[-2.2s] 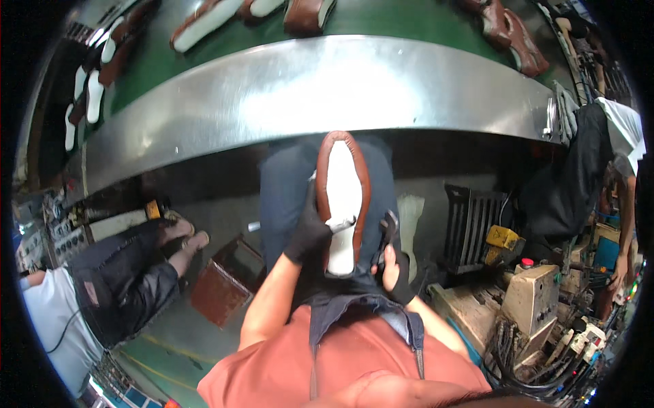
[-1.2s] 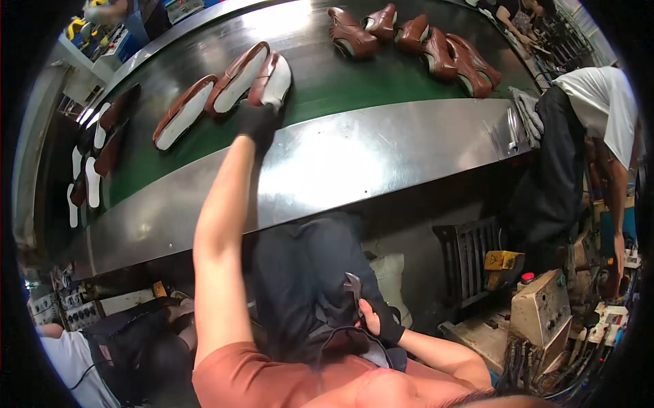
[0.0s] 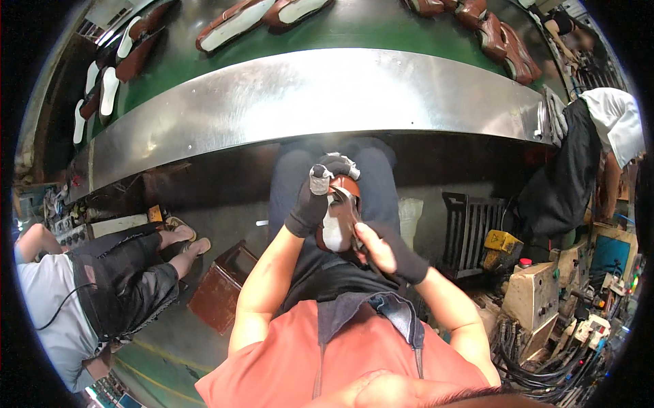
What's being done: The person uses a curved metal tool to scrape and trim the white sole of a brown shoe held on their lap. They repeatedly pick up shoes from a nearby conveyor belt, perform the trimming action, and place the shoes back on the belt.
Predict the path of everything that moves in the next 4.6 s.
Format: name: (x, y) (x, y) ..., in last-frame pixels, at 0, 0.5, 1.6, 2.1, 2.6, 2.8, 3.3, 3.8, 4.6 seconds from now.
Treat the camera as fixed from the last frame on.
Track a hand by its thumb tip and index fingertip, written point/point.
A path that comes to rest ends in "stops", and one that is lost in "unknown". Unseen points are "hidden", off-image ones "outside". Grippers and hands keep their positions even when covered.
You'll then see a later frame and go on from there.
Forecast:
curved metal pincer tool: (350, 216) hidden hidden (358, 202) (360, 210) (357, 205) (350, 195) (374, 234) (400, 233)
brown shoe with white sole: (338, 212) (331, 259) (329, 249) (338, 205) (350, 198) (341, 196) (337, 199) (347, 204) (331, 197)
left hand: (326, 168)/(352, 175) (318, 279)/(320, 226) (319, 257)/(330, 218) (320, 191)/(323, 182) (354, 228)/(327, 199) (344, 218)/(324, 193) (338, 196)/(323, 176) (327, 231)/(337, 228) (342, 209)/(313, 177)
right hand: (355, 224)/(350, 244) (362, 312)/(367, 299) (360, 296)/(353, 284) (366, 207)/(362, 232) (368, 218)/(385, 215) (363, 214)/(383, 209) (363, 212)/(384, 204) (381, 247)/(385, 257) (404, 247)/(407, 262)

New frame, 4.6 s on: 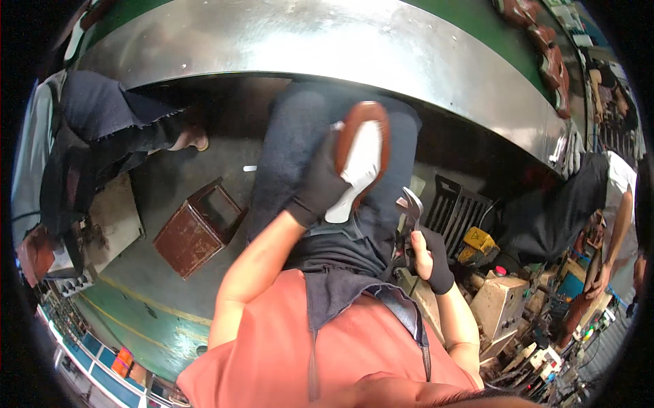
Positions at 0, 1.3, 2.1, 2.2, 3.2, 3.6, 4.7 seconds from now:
curved metal pincer tool: (410, 216) (372, 189) (343, 252) (348, 251) (359, 208) (345, 207) (344, 205)
brown shoe with white sole: (359, 161) (356, 147) (362, 151) (360, 151) (347, 139) (352, 144) (360, 149)
left hand: (359, 174)/(335, 129) (333, 139)/(350, 138) (368, 181)/(346, 136) (365, 187)/(338, 142) (347, 164)/(326, 132) (338, 139)/(358, 139) (366, 195)/(362, 137)
right hand: (411, 233)/(407, 248) (378, 209)/(388, 213) (369, 259)/(385, 245) (374, 261)/(388, 250) (369, 222)/(382, 215) (364, 226)/(375, 215) (376, 209)/(395, 203)

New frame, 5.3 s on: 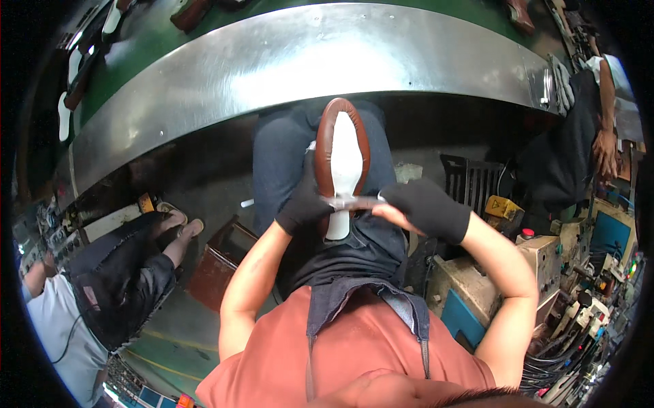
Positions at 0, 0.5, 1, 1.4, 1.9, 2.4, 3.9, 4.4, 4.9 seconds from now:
curved metal pincer tool: (356, 204) (389, 173) (388, 173) (389, 169) (393, 168) (371, 206) hidden (346, 162) (353, 183)
brown shoe with white sole: (342, 166) (387, 3) outside outside outside outside hidden hidden hidden
brown shoe with white sole: hidden outside outside outside (272, 185) (328, 181) (335, 246) (331, 180) (344, 172)
left hand: (352, 204)/(324, 146) (411, 14)/(405, 1) outside outside (241, 179)/(221, 145) (335, 153)/(341, 136) (319, 247)/(334, 210) (311, 163)/(310, 148) (344, 200)/(313, 174)
right hand: (379, 209)/(392, 207) (399, 181)/(376, 186) (398, 177)/(375, 195) (398, 175)/(375, 193) (402, 172)/(377, 195) (381, 221)/(361, 238) (364, 292)/(370, 273) (355, 172)/(353, 196) (363, 191)/(384, 189)

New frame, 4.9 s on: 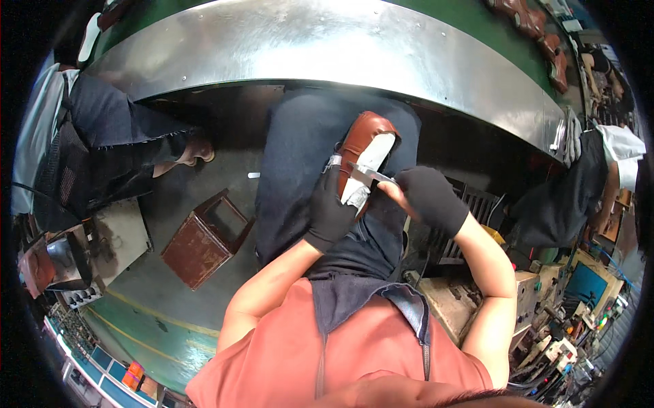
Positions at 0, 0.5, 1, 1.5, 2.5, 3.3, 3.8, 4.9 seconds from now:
curved metal pincer tool: (373, 175) (386, 174) (371, 207) (366, 191) (365, 166) (371, 194) (420, 198) (354, 207)
brown shoe with white sole: (365, 163) (362, 162) (352, 172) (359, 164) (362, 172) (349, 172) (357, 166) (355, 144)
left hand: (358, 190)/(334, 158) (350, 158)/(337, 136) (333, 214)/(323, 190) (354, 208)/(346, 184) (357, 185)/(333, 150) (350, 231)/(336, 203) (350, 163)/(329, 126) (345, 172)/(323, 143)
right hand: (383, 185)/(400, 188) (397, 183)/(411, 197) (379, 219)/(386, 226) (379, 212)/(387, 210) (378, 178)/(399, 181) (382, 210)/(389, 213) (420, 218)/(413, 234) (364, 220)/(381, 207)

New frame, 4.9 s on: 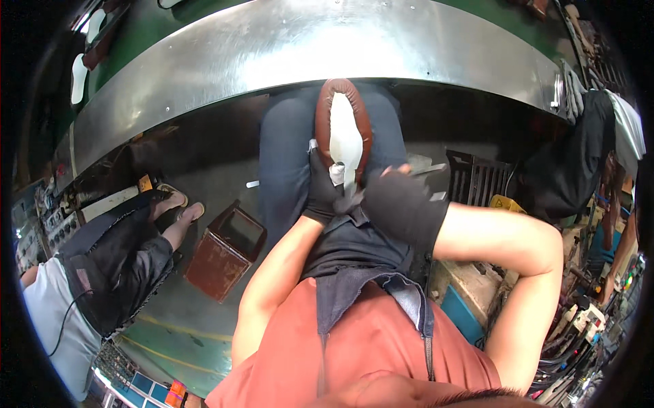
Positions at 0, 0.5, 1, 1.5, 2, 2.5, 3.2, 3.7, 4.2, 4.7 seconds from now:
curved metal pincer tool: (354, 201) (367, 170) (372, 190) (334, 221) (345, 220) (405, 193) (400, 184) (405, 184) (414, 180) (364, 172)
brown shoe with white sole: (343, 138) (355, 149) (353, 144) (354, 147) (351, 151) (387, 94) outside stops
brown shoe with white sole: hidden hidden hidden hidden hidden outside outside outside (358, 178) (351, 176)
left hand: (342, 167)/(315, 142) (327, 140)/(358, 145) (353, 150)/(336, 128) (341, 165)/(341, 139) (340, 176)/(337, 148) (400, 112)/(371, 58) outside (315, 2)/outside (367, 154)/(368, 127) (335, 113)/(359, 120)
right hand: (365, 213)/(381, 197) (386, 177)/(385, 191) (392, 206)/(413, 196) (361, 204)/(382, 190) (366, 228)/(380, 215) (408, 202)/(389, 218) (406, 192)/(391, 206) (410, 191)/(389, 204) (416, 194)/(399, 211) (383, 181)/(363, 195)

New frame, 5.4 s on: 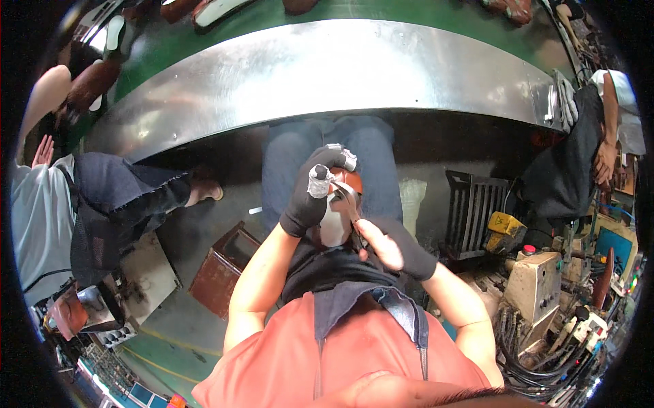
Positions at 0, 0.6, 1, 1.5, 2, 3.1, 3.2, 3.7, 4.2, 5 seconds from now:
curved metal pincer tool: (350, 206) (355, 246) (358, 272) (355, 179) (341, 185) (336, 247) (350, 225) (387, 232) (356, 213) (337, 261)
brown shoe with white sole: (337, 207) (333, 268) (336, 237) (338, 197) (333, 184) (345, 186) (342, 191) (346, 170) (354, 172) (344, 169)
left hand: (333, 173)/(348, 166) (312, 262)/(340, 230) (311, 209)/(329, 202) (342, 211)/(315, 180) (332, 191)/(316, 172) (350, 225)/(339, 205) (348, 241)/(332, 208) (348, 196)/(317, 167) (356, 222)/(326, 189) (328, 181)/(330, 168)
right hand: (357, 224)/(353, 242) (370, 305)/(359, 288) (363, 284)/(353, 268) (367, 187)/(370, 205) (360, 199)/(377, 194) (359, 252)/(365, 243) (368, 233)/(376, 230) (393, 251)/(397, 252) (369, 220)/(390, 214) (358, 253)/(367, 239)

